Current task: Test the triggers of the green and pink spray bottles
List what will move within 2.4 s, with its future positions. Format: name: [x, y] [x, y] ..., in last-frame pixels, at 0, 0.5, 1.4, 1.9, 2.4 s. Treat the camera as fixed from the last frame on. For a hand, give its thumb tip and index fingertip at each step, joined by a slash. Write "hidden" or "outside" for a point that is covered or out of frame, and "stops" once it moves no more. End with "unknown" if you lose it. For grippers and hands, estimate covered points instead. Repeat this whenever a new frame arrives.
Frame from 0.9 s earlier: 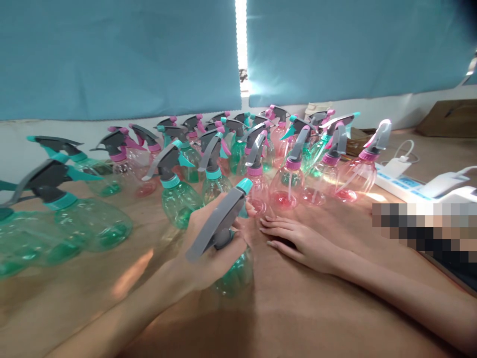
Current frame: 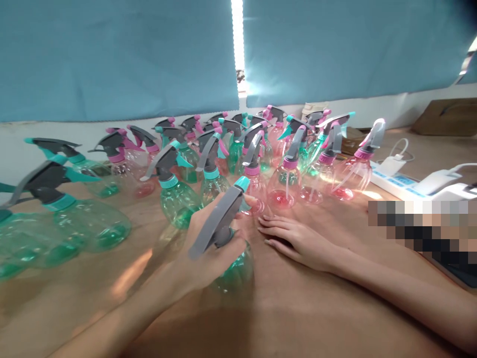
green spray bottle with grey and teal trigger head: [227, 243] [240, 241] [300, 235] [296, 236] [262, 236]
left hand: [239, 232]/[252, 208] [257, 225]/[261, 222] [316, 227]/[327, 216] [309, 226]/[323, 203] [275, 224]/[284, 204]
right hand: [270, 242]/[256, 233] [325, 245]/[312, 232] [397, 253]/[392, 237] [378, 262]/[373, 245] [300, 262]/[287, 239]

